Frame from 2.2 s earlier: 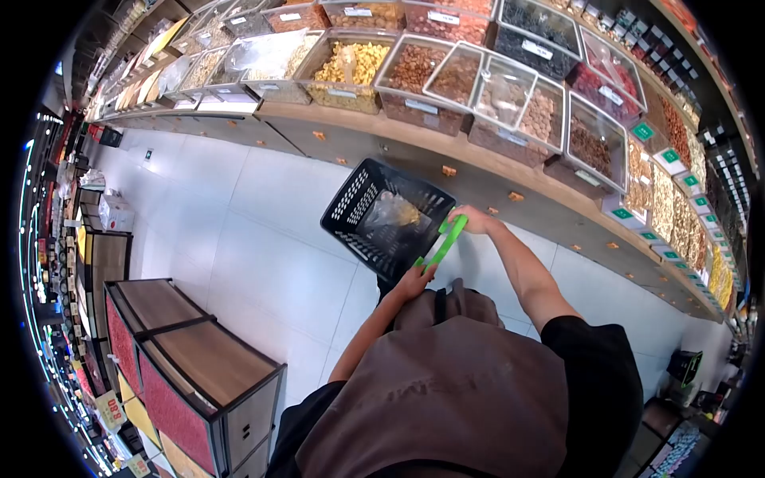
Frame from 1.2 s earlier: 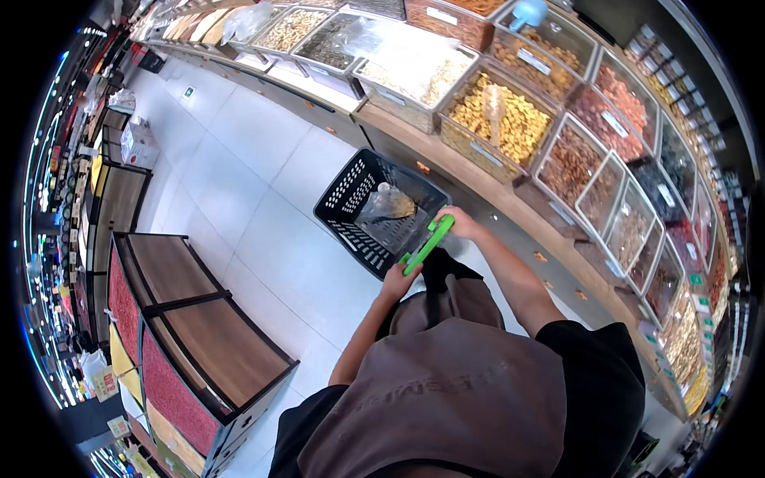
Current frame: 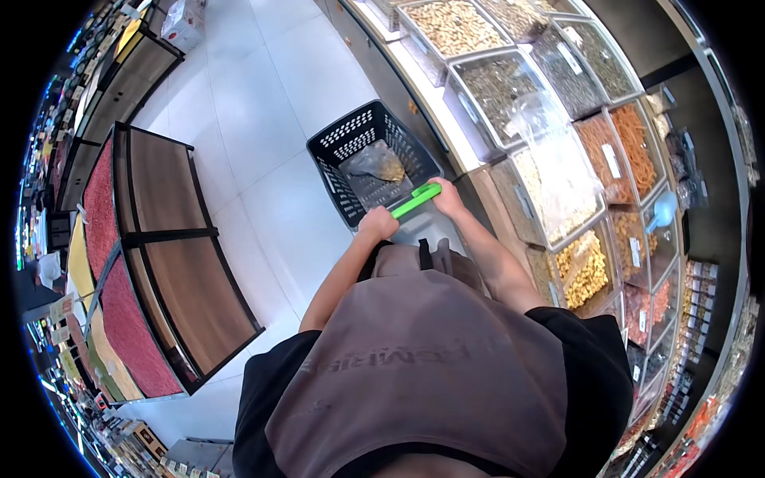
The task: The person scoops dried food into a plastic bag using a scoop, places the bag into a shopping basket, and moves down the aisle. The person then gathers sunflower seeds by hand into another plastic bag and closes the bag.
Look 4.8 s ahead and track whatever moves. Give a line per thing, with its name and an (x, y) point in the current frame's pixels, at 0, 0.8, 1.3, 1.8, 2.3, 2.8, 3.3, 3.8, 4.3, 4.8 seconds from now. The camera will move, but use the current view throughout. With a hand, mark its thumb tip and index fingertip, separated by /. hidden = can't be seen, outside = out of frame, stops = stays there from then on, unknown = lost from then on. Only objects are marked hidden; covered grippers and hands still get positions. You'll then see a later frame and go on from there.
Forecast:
black shopping basket with green handle: (373, 167) (345, 119) (334, 100) (322, 80) (308, 59) (308, 58) (315, 64) (315, 67) (320, 69) (325, 75)
left hand: (391, 221)/(385, 219) (355, 132)/(346, 135) (357, 90)/(349, 87) (339, 54)/(330, 55) (322, 29)/(313, 31) (319, 27)/(312, 30) (336, 38)/(329, 39) (350, 42)/(343, 44) (348, 63)/(344, 62) (348, 55)/(343, 55)
right hand: (431, 192)/(431, 181) (383, 121)/(384, 110) (404, 106)/(409, 90) (405, 58)/(411, 57) (395, 36)/(401, 42) (448, 7)/(463, 15) (454, 12)/(461, 16) (457, 10)/(459, 12) (428, 14)/(431, 19) (423, 13)/(425, 18)

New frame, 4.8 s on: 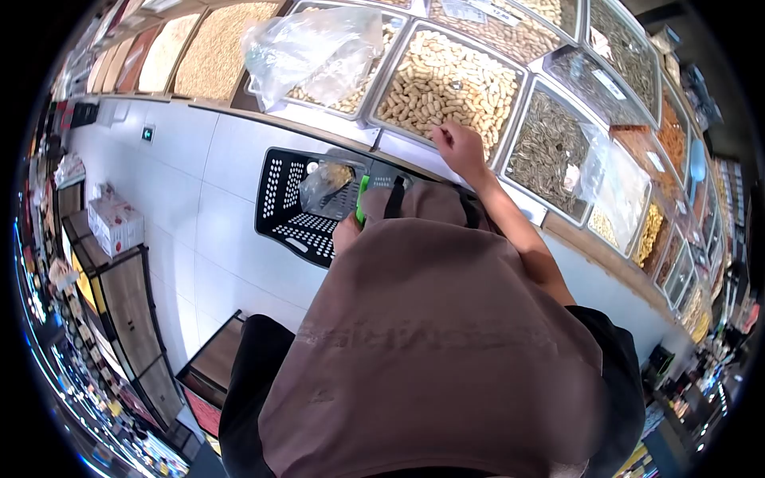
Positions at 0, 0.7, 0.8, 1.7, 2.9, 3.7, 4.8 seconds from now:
black shopping basket with green handle: (311, 203) (326, 208) (317, 194) stops
clear plastic bag: (607, 177) (611, 179) (618, 181) (511, 166) (459, 106) (476, 137) (463, 127)
clear square bin lid: (556, 153) (556, 153) (556, 153) (556, 153) (621, 202) (631, 204) (623, 201)
left hand: (365, 220)/(356, 220) (408, 206)/(393, 201) (451, 202)/(437, 194) (453, 222)/(413, 184) (504, 146)/(508, 141) (514, 144)/(501, 150) (528, 130)/(510, 137)
right hand: (433, 131)/(440, 137) (599, 185)/(604, 185) (614, 186)/(611, 188) (575, 212)/(572, 189) (637, 208)/(634, 209) (638, 205)/(634, 209) (563, 214)/(577, 182)

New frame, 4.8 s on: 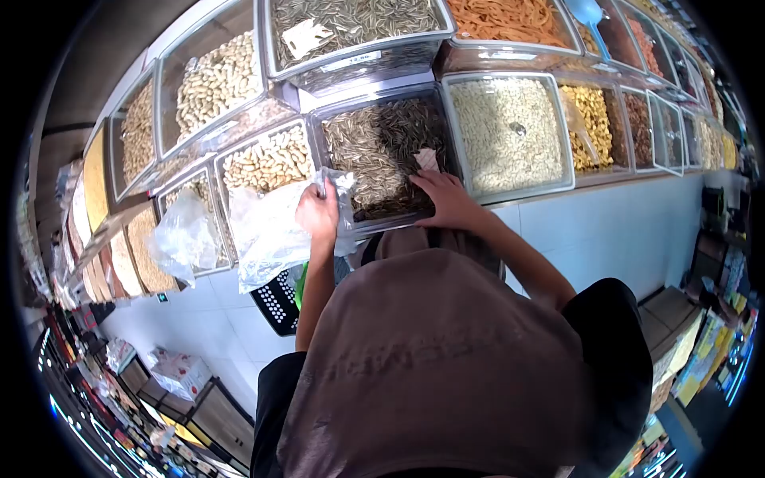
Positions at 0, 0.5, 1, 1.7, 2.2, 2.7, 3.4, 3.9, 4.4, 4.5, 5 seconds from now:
clear plastic bag: (281, 227) (277, 216) (278, 216) (279, 221) (289, 230) (288, 231) (293, 230) (287, 233) (283, 255) (268, 251) (272, 235)
left hand: (328, 179)/(321, 198) (321, 161)/(317, 175) (318, 172)/(311, 186) (323, 200)/(317, 210) (326, 198)/(321, 216) (320, 198)/(317, 205) (326, 195)/(325, 190) (328, 194)/(329, 194) (387, 310)/(387, 305) (387, 312)/(383, 305) (350, 273)/(349, 264)
right hand: (416, 225)/(415, 177) (409, 207)/(426, 199) (377, 200)/(379, 151) (369, 185)/(387, 161) (378, 170)/(391, 160) (387, 151)/(386, 157) (404, 141)/(415, 138) (346, 170)/(352, 180) (293, 210)/(296, 211) (294, 214)/(294, 214) (306, 213)/(295, 207)

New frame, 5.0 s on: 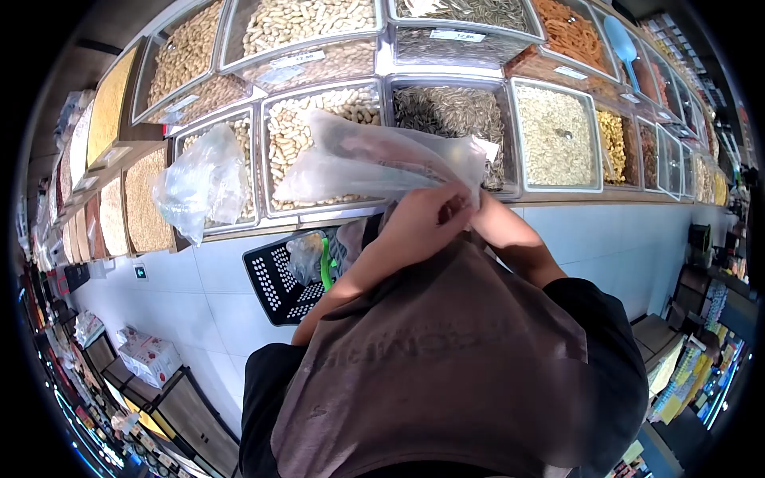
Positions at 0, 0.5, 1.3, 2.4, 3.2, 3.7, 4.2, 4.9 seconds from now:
clear plastic bag: (377, 161) (384, 155) (392, 145) (378, 154) (386, 139) (396, 147) (408, 141) (422, 160)
left hand: (470, 211)/(464, 204) (420, 185)/(414, 174) (452, 148)/(444, 150) (428, 141)/(424, 149) (461, 135)/(455, 141) (413, 141)/(410, 146) (379, 135)/(383, 146) (440, 179)/(446, 187)
right hand: (414, 150)/(392, 146) (478, 135)/(486, 115) (457, 131)/(465, 117) (482, 108)/(482, 110) (384, 130)/(378, 133) (492, 128)/(481, 130) (475, 149)/(486, 127) (465, 150)/(477, 134)

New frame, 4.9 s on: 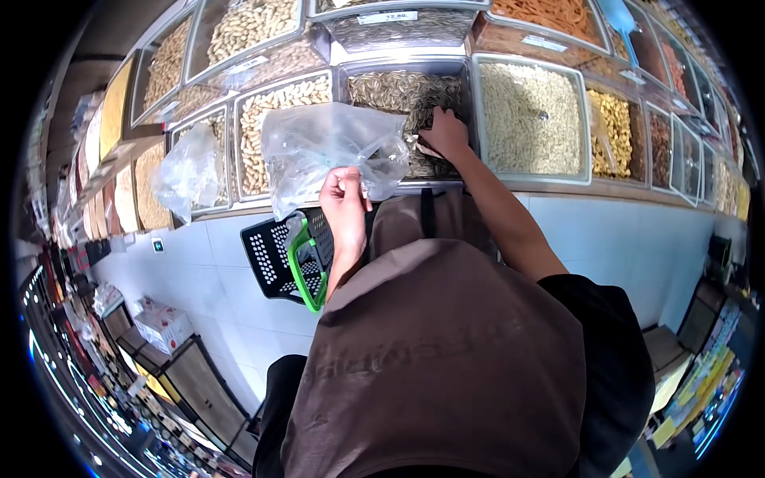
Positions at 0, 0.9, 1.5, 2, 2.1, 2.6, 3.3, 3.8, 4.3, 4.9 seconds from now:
clear plastic bag: (331, 151) (352, 155) (344, 152) (341, 138) (343, 131) (340, 129) (342, 134) (280, 139) (267, 134) (267, 129)
left hand: (351, 168)/(359, 175) (399, 173)/(392, 159) (393, 155)/(387, 136) (403, 129)/(397, 108) (405, 125)/(397, 103) (397, 124)/(383, 98) (266, 145)/(268, 130) (207, 181)/(212, 168) (218, 145)/(224, 132) (241, 128)/(248, 117)
right hand: (422, 134)/(438, 117) (434, 106)/(431, 113) (442, 96)/(439, 104) (445, 96)/(443, 105) (444, 94)/(442, 104) (339, 128)/(335, 135) (428, 126)/(438, 106) (415, 129)/(436, 104) (423, 112)/(431, 115) (383, 74)/(383, 75)

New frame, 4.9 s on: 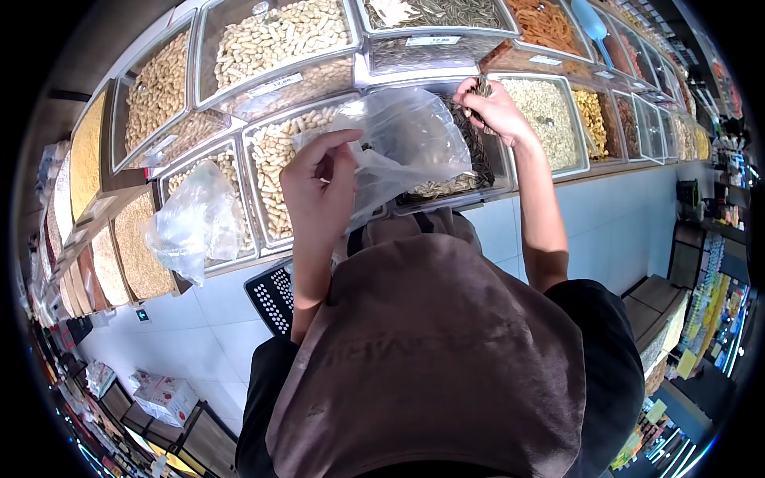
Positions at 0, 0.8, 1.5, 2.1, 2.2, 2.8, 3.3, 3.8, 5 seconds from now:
clear plastic bag: (388, 149) (357, 177) (368, 176) (336, 163) (334, 163) (362, 165) (371, 164) (369, 178) (376, 163)
left hand: (347, 148)/(358, 135) (293, 177)/(303, 161) (293, 170)/(303, 155) (225, 191)/(230, 177) (228, 194)/(233, 181) (280, 197)/(286, 186) (326, 190)/(312, 170) (345, 189)/(334, 173) (358, 182)/(350, 170)
right hand: (461, 97)/(460, 98) (348, 151)/(352, 141) (353, 162)/(354, 145) (433, 118)/(463, 94) (429, 142)/(459, 115) (445, 116)/(440, 121) (457, 118)/(454, 126) (355, 155)/(356, 130) (416, 142)/(406, 155)

